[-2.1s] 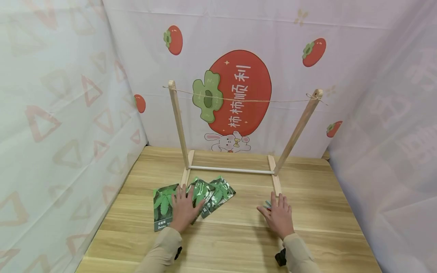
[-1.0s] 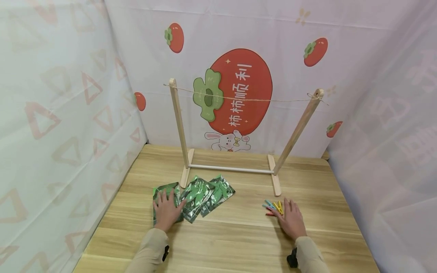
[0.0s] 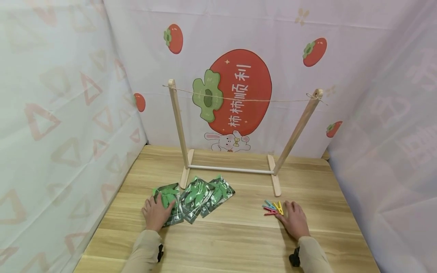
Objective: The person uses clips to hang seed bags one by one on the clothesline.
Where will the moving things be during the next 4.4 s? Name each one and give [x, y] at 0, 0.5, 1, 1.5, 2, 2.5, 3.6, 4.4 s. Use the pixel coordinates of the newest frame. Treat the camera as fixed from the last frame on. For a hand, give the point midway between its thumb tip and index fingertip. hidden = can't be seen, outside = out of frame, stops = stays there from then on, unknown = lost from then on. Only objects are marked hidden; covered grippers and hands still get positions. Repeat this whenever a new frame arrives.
green seed bag: [169, 205] [169, 205] [167, 204] [165, 202] [165, 202] [166, 204] [166, 205] [165, 195]
yellow clip: [279, 207] [278, 206] [279, 205] [279, 206] [279, 205] [280, 205] [284, 201] [283, 190]
left hand: [165, 198] [165, 198] [163, 198] [162, 198] [158, 197] [152, 196] [153, 196] [151, 187]
right hand: [282, 210] [279, 207] [279, 206] [278, 205] [278, 205] [278, 204] [281, 200] [280, 188]

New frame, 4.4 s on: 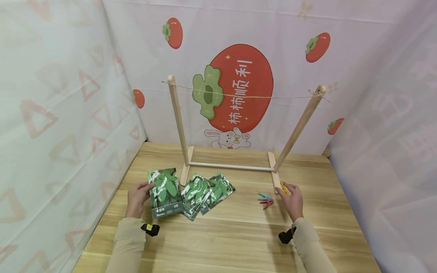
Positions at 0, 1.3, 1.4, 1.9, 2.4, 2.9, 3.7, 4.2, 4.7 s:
green seed bag: [165, 193] [167, 174] [167, 172] [167, 166] [172, 156] [177, 148] [183, 137] [188, 132] [194, 129]
yellow clip: [284, 188] [274, 167] [273, 165] [267, 154] [262, 140] [257, 128] [241, 107] [229, 94] [214, 86]
left hand: [151, 184] [152, 164] [153, 162] [153, 157] [156, 146] [161, 138] [168, 125] [172, 121] [178, 117]
right hand: [281, 186] [272, 169] [272, 166] [267, 153] [263, 140] [257, 127] [242, 105] [229, 91] [214, 82]

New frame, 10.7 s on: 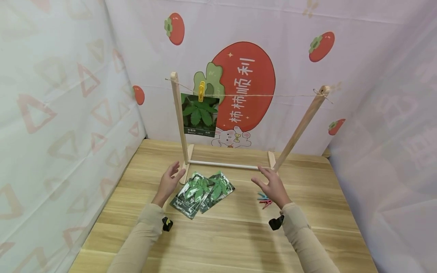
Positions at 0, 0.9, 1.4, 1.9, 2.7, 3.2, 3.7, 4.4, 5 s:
left hand: [180, 166] [182, 178] [186, 185] [187, 192] [186, 196] [182, 197] [181, 196] [181, 195] [180, 191]
right hand: [255, 174] [256, 189] [258, 194] [259, 197] [257, 198] [257, 198] [258, 198] [259, 194] [260, 191]

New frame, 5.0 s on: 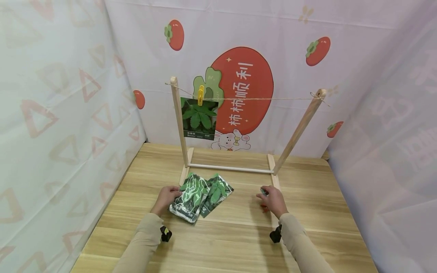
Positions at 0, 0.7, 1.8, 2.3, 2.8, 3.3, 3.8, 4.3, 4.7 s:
green seed bag: [190, 197] [191, 188] [194, 171] [196, 163] [206, 154] [217, 143] [225, 137] [231, 134] [233, 132]
blue clip: [264, 191] [264, 183] [264, 162] [264, 156] [265, 144] [263, 135] [258, 124] [255, 109] [250, 95]
left hand: [180, 194] [179, 185] [182, 170] [183, 164] [194, 152] [202, 143] [209, 137] [216, 135] [218, 133]
right hand: [259, 193] [260, 185] [262, 164] [264, 156] [266, 145] [263, 135] [260, 122] [258, 103] [253, 86]

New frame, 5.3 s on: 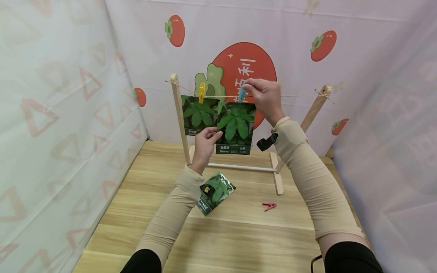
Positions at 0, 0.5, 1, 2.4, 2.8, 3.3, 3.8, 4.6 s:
left hand: [221, 130] [223, 130] [223, 128] [218, 132] [216, 135] [212, 140] [211, 147] [211, 155]
right hand: [243, 84] [240, 89] [240, 90] [252, 104] [252, 112] [254, 124] [256, 141] [257, 155]

